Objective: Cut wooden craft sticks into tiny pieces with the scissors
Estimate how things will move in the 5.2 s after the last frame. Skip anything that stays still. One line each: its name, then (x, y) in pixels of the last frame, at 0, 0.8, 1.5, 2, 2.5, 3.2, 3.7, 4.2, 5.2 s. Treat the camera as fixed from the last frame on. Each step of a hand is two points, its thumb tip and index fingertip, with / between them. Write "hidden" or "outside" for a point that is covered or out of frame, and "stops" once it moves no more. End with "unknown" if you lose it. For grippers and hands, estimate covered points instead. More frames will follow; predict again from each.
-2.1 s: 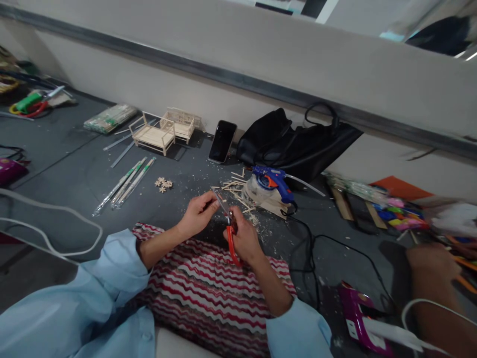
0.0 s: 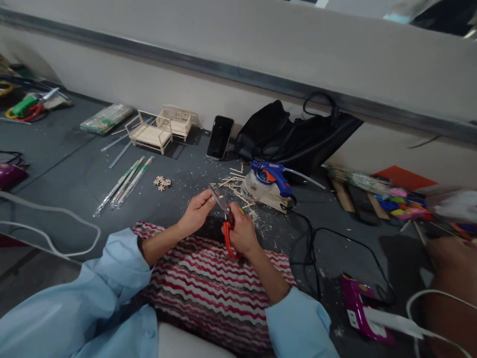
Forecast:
small wooden craft stick: (217, 198) (215, 198) (212, 192) (214, 201) (206, 190) (202, 182) (214, 192) (215, 197) (216, 197)
left hand: (217, 196)/(218, 202) (212, 191)/(215, 200) (214, 191)/(216, 191) (215, 199)/(217, 198) (215, 197)/(209, 199) (208, 186)/(207, 189) (214, 189)/(214, 194) (218, 196)/(216, 202) (219, 199)/(216, 206)
right hand: (226, 227)/(223, 215) (222, 241)/(219, 226) (229, 240)/(223, 224) (232, 242)/(220, 232) (226, 236)/(211, 226) (224, 226)/(223, 213) stops

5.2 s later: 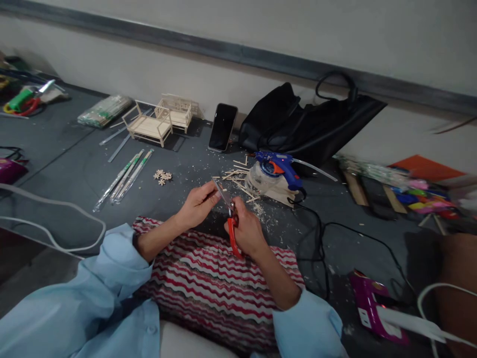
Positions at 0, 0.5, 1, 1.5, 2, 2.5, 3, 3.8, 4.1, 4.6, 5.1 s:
red and yellow handled scissors: (231, 216) (230, 214) (231, 214) (231, 214) (231, 215) (233, 214) (229, 218) (233, 215) (235, 212) (229, 215) (255, 207)
small wooden craft stick: (220, 191) (221, 190) (222, 190) (222, 190) (220, 193) (224, 189) (217, 191) (220, 186) (218, 187) (208, 182) (205, 177)
left hand: (223, 193)/(219, 200) (221, 193)/(224, 197) (221, 192)/(222, 196) (221, 191)/(221, 194) (219, 192)/(220, 198) (221, 190)/(223, 190) (213, 182)/(219, 197) (219, 183)/(218, 194) (222, 185)/(219, 192) (216, 186)/(211, 188) (207, 178)/(206, 176)
right hand: (230, 223)/(227, 209) (229, 224)/(228, 211) (231, 224)/(227, 208) (230, 223)/(227, 209) (231, 225)/(228, 210) (230, 224)/(230, 211) (223, 238)/(222, 223) (227, 236)/(222, 221) (234, 229)/(225, 216) (230, 231)/(215, 220) (235, 216)/(235, 202)

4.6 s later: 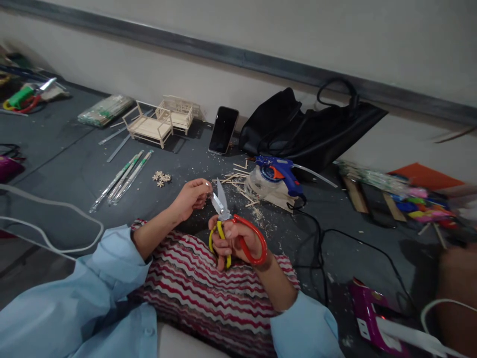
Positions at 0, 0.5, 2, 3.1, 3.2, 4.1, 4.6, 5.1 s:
red and yellow handled scissors: (227, 219) (253, 212) (229, 221) (229, 218) stops
small wooden craft stick: (207, 185) (204, 180) (220, 198) stops
left hand: (215, 189)/(210, 190) (206, 181)/(205, 179) (220, 193)/(217, 202) stops
right hand: (228, 235)/(213, 223) (233, 220)/(234, 206) (229, 227)/(226, 211) stops

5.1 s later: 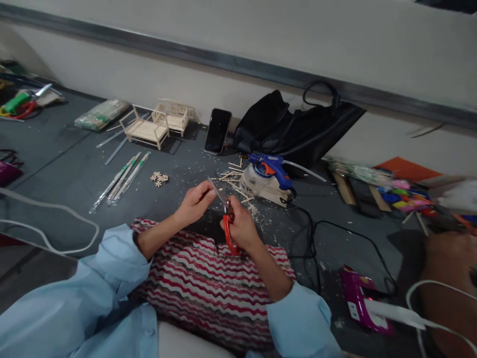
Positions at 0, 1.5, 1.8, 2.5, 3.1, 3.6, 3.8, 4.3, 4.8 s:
right hand: (224, 221)/(223, 207) (218, 229)/(216, 216) (217, 224)/(216, 212) (224, 226)/(219, 212) (221, 220)/(221, 209) stops

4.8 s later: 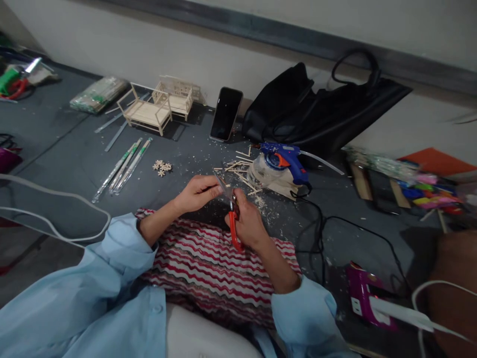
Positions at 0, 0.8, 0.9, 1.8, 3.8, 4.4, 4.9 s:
red and yellow handled scissors: (232, 210) (225, 211) (226, 210) (231, 204) (238, 203) (239, 198) (235, 197)
small wooden craft stick: (224, 187) (219, 183) (220, 182) (220, 171) hidden (224, 173) (224, 177)
left hand: (224, 188)/(224, 193) (215, 172)/(231, 181) (212, 168)/(226, 185) (217, 164)/(218, 184) (207, 179)/(212, 175) (221, 174)/(221, 169) (227, 175)/(223, 175)
right hand: (229, 216)/(226, 199) (220, 224)/(218, 208) unknown

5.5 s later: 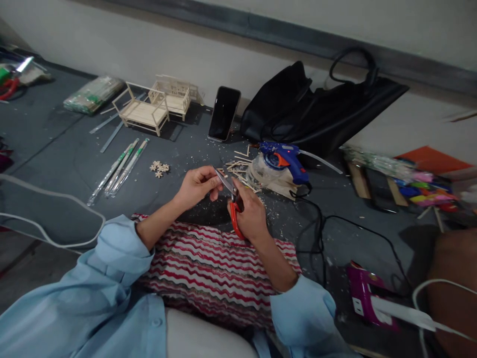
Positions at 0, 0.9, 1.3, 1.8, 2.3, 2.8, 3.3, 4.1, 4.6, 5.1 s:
red and yellow handled scissors: (233, 200) (235, 200) (234, 199) (232, 200) (231, 200) (233, 201) (232, 200) (230, 209) (228, 209) (234, 205)
left hand: (226, 178)/(221, 182) (224, 179)/(223, 180) (225, 178)/(223, 182) (224, 178)/(222, 181) (223, 180)/(224, 180) (223, 180)/(223, 182) (224, 180)/(223, 183) (216, 174)/(224, 189) (211, 170)/(221, 189) (223, 173)/(220, 185)
right hand: (233, 202)/(231, 177) (234, 204)/(230, 190) (232, 206)/(230, 188) (232, 205)/(229, 191) (231, 206)/(229, 190) (232, 205)/(229, 190) (231, 206)/(228, 192) (223, 223)/(219, 206) stops

